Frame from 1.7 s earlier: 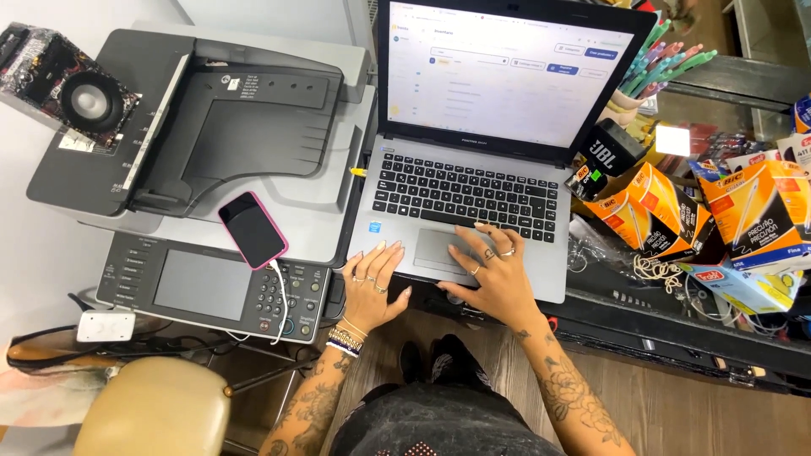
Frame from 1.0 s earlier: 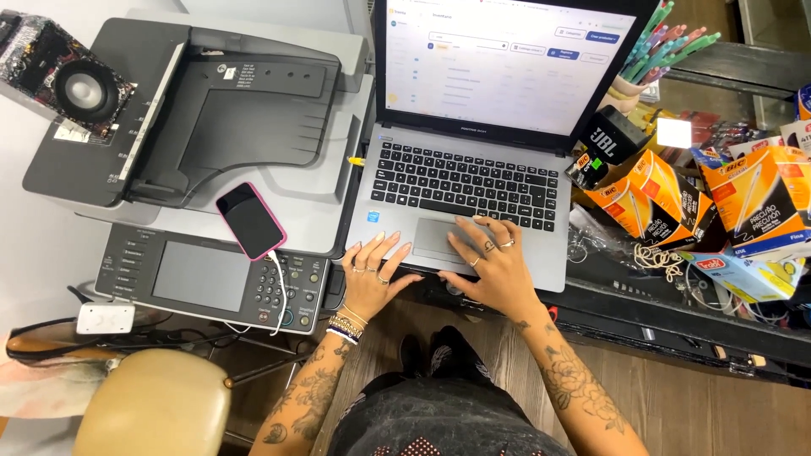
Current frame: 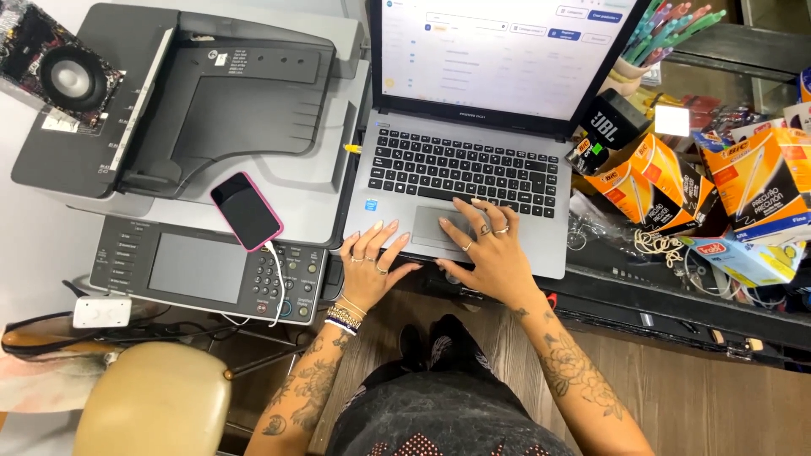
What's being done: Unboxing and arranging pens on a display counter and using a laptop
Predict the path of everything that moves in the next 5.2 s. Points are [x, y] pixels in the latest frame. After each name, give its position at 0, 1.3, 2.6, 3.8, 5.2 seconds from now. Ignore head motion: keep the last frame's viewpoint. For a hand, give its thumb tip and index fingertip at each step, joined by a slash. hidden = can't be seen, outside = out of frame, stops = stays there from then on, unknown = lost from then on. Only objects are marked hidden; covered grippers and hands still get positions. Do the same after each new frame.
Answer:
left hand: [419, 265]/[408, 235] [413, 266]/[411, 241] [413, 264]/[418, 242] [414, 263]/[418, 239] [674, 427]/[690, 389]

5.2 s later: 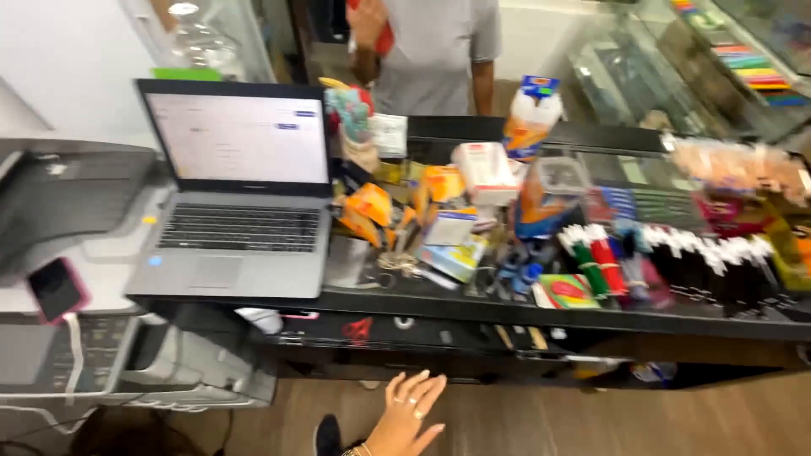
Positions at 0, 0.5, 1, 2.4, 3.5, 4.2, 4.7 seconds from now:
orange and blue BIC Dura+ pen box: hidden outside outside outside outside outside [688, 311]
left hand: [444, 423]/[443, 380] [596, 412]/[589, 419] [697, 349]/[684, 358] [752, 299]/[740, 278] outside outside [781, 320]/[679, 294]

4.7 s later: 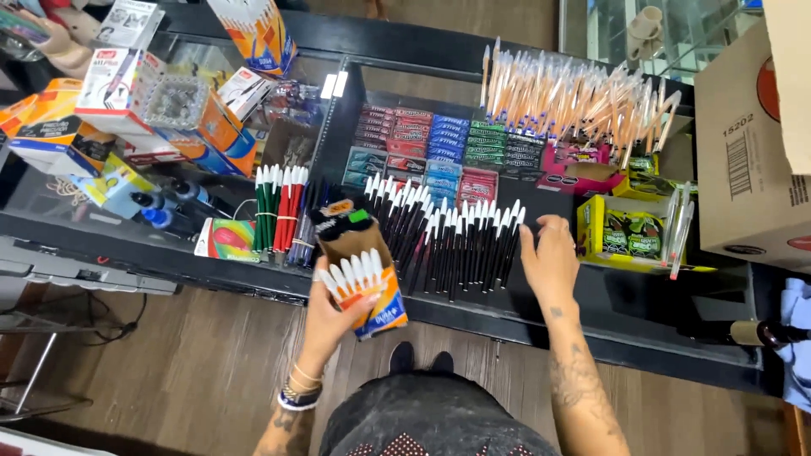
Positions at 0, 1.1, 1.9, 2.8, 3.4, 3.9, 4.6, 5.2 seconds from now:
orange and blue BIC Dura+ pen box: [362, 272] [431, 279] [425, 278] [352, 259] [388, 277] [413, 277] [418, 283] [426, 281]
black pen with white cap: [512, 243] [520, 243] [445, 268] hidden hidden hidden hidden hidden
black pen with white cap: hidden [500, 229] [500, 229] [514, 237] [540, 208] [480, 254] [444, 285] [445, 266]
left hand: [383, 300]/[329, 254] [428, 296]/[410, 240] [417, 289]/[400, 238] [366, 292]/[318, 245] [385, 302]/[361, 249] [397, 292]/[393, 247] [395, 282]/[396, 264] [404, 272]/[407, 262]
right hand: [523, 228]/[540, 225] [538, 244]/[539, 227] [458, 268]/[457, 251] [517, 231]/[530, 224] [532, 214]/[544, 212] [501, 251]/[516, 231] [443, 289]/[453, 249] [453, 265]/[464, 227]

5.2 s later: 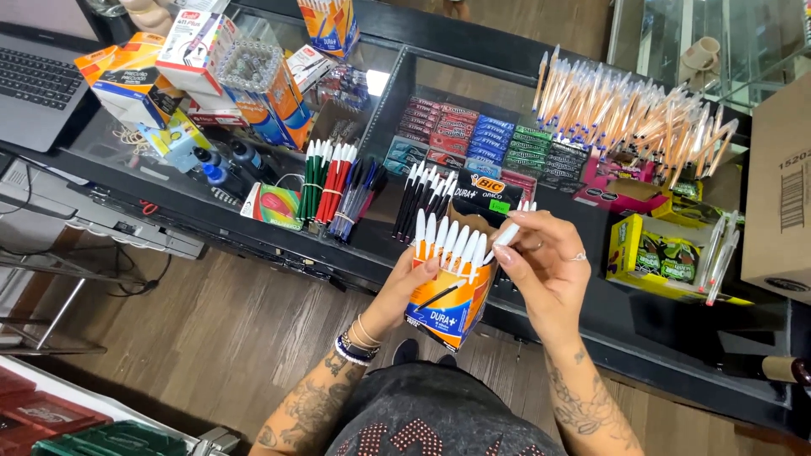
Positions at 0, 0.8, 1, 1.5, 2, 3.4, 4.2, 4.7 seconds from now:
orange and blue BIC Dura+ pen box: [456, 272] [455, 271] [444, 272] [390, 272] [411, 264] [433, 286] [633, 340] [681, 377]
black pen with white cap: [497, 248] [491, 255] [478, 261] hidden hidden hidden hidden hidden
black pen with white cap: hidden hidden hidden [536, 244] [543, 251] [565, 243] [572, 250] [572, 250]
bunch of black pens with white caps: [450, 213] [450, 213] [450, 213] [450, 213] [450, 213] [450, 213] [512, 203] [642, 229]
left hand: [444, 256]/[442, 249] [445, 260]/[447, 247] [425, 270]/[427, 257] [379, 284]/[374, 256] [407, 286]/[383, 234] [425, 291]/[417, 255] [473, 277]/[469, 200] [584, 311]/[591, 237]
right hand: [501, 250]/[517, 214] [491, 256]/[504, 229] [476, 274]/[480, 242] [536, 224]/[547, 233] [556, 222]/[578, 221] [564, 250]/[574, 250] [664, 366]/[658, 360] [710, 409]/[710, 380]

